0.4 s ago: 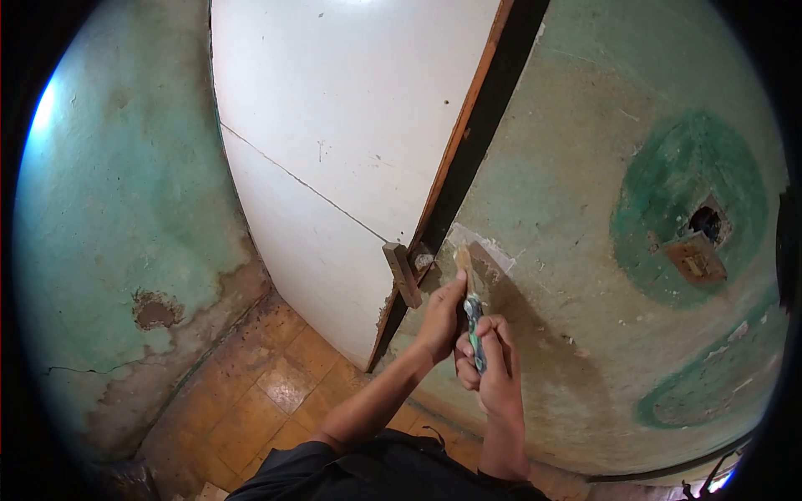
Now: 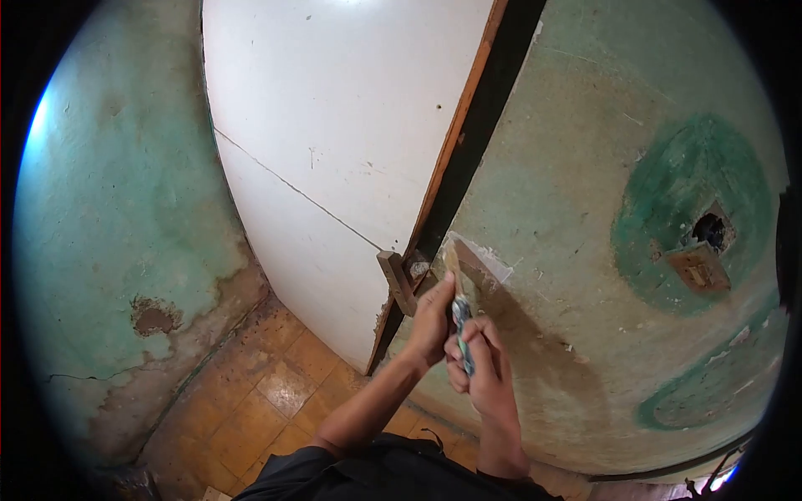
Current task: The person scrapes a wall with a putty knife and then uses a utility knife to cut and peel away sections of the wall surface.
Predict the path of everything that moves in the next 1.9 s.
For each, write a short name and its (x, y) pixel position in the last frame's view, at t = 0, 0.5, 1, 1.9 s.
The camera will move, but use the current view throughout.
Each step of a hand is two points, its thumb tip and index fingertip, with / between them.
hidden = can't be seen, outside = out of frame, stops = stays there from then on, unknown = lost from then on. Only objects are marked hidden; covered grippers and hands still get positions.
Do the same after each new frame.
putty knife with green and gray handle: (461, 309) (473, 316) (485, 327) (473, 318)
left hand: (448, 272)/(466, 293) (458, 277)/(474, 298) (475, 287)/(485, 314) (460, 280)/(475, 305)
right hand: (472, 334)/(466, 339) (484, 338)/(477, 342) (499, 352)/(492, 357) (484, 339)/(477, 345)

